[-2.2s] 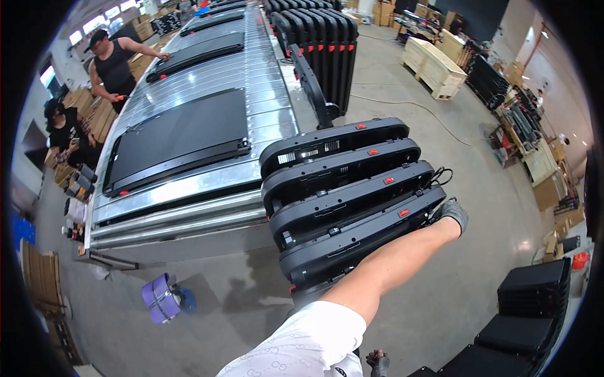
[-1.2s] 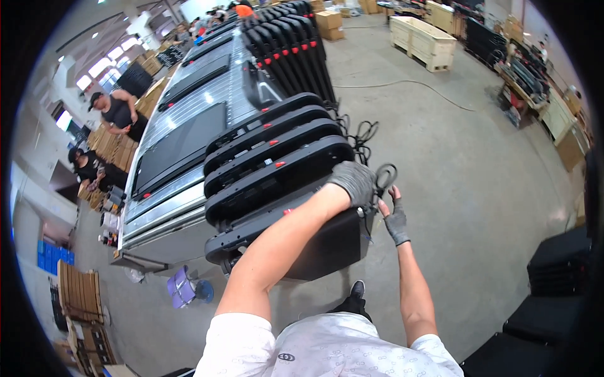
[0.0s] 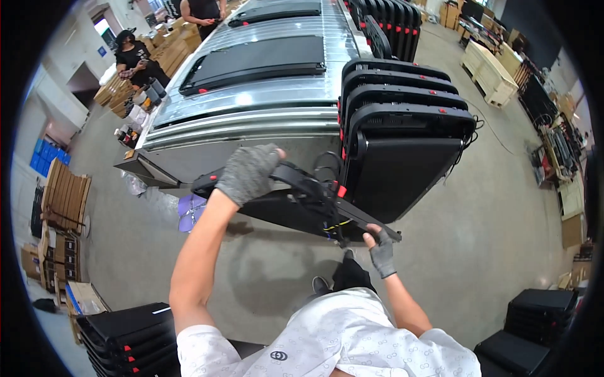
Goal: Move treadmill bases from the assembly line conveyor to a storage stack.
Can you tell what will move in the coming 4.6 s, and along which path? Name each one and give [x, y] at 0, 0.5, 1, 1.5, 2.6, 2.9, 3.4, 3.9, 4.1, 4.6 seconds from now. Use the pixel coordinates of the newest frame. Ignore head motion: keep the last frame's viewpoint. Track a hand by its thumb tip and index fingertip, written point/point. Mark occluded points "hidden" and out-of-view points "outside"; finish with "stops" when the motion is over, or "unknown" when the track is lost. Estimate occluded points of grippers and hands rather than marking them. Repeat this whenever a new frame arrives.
black treadmill base with power cord: [297, 205] [275, 221] [269, 221] [250, 221] [258, 154] [265, 154] [270, 142] [269, 136] [260, 138] [266, 139]
left hand: [273, 175]/[282, 159] [218, 175]/[227, 164] [198, 166]/[204, 160] [159, 157]/[163, 149] [178, 157]/[178, 162] [187, 156]/[199, 167] [181, 146]/[193, 149] [184, 147]/[197, 149] [182, 151]/[194, 152] [184, 143]/[194, 156]
right hand: [367, 237]/[370, 227] [359, 243]/[365, 229] [331, 235]/[335, 228] [264, 202]/[269, 198] [236, 152]/[240, 160] [305, 187]/[294, 196] [312, 153]/[312, 159] [307, 142]/[305, 150] [308, 142]/[304, 153] [316, 133]/[309, 152]

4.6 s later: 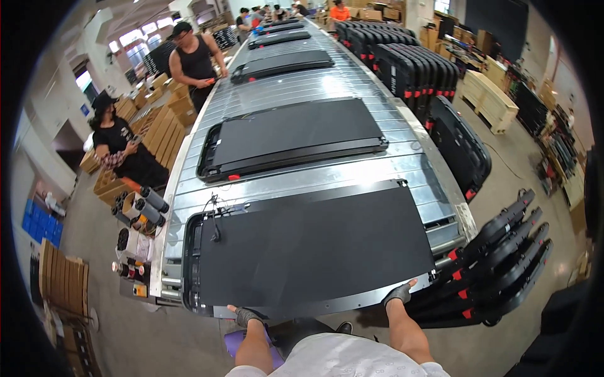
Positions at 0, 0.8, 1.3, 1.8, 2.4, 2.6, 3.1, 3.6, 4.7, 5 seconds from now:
black treadmill base with power cord: [311, 250] [297, 249] [296, 249] [288, 249] [304, 246] [311, 244] [317, 247] [314, 243] [302, 247] [303, 247]

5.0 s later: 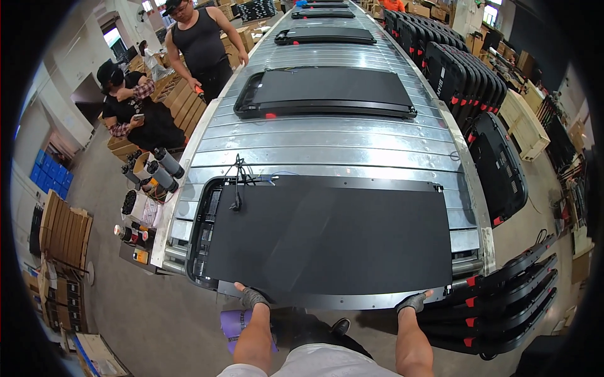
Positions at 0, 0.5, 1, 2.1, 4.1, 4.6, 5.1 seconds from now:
black treadmill base with power cord: [324, 240] [332, 237] [334, 237] [324, 239] [335, 240] stops

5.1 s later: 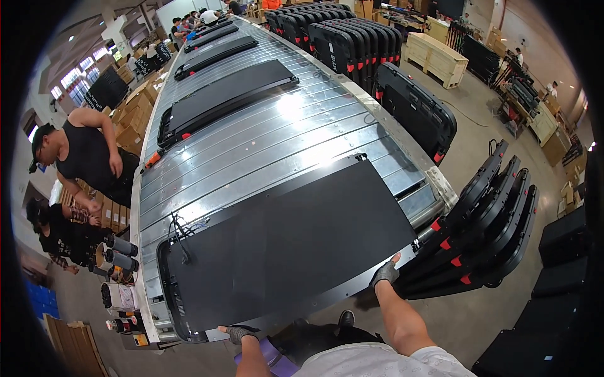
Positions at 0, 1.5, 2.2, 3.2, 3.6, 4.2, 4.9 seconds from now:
black treadmill base with power cord: [288, 247] [295, 244] [293, 250] [285, 247] [284, 237] [279, 235] [275, 230]
right hand: [399, 253]/[391, 268] [392, 261]/[380, 263] [358, 273]/[348, 276] [366, 260]/[352, 265] [361, 244]/[347, 252] [359, 241]/[345, 249] [363, 245]/[349, 251]

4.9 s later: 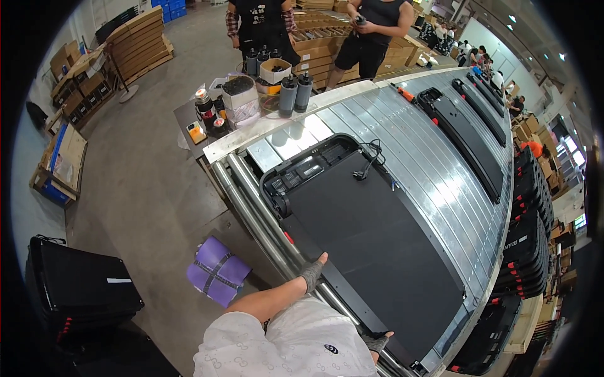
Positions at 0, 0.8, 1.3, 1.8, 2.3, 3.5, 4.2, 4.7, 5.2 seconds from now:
black treadmill base with power cord: [368, 243] [411, 198] stops
left hand: [327, 253]/[322, 261] [305, 271]/[302, 274] [306, 283]/[303, 284] [300, 273]/[296, 277] [249, 321]/[242, 320] outside outside/[461, 371] outside outside
right hand: [393, 333]/[381, 321] [366, 352]/[358, 350] outside outside outside outside outside outside outside

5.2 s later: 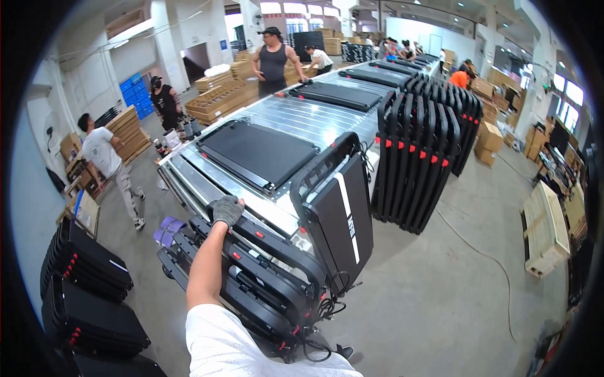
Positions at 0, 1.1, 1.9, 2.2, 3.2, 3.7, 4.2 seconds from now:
left hand: [239, 199]/[233, 204] [220, 230]/[213, 216] [215, 234]/[214, 223] [216, 239]/[214, 229] [268, 260]/[243, 247] [263, 256]/[238, 256] [268, 250]/[244, 253]
right hand: [398, 375]/[396, 373] [350, 162]/[348, 160] [360, 170]/[363, 175] [361, 170]/[365, 174] [356, 173]/[356, 177] [358, 184]/[357, 192] [414, 252]/[414, 254]

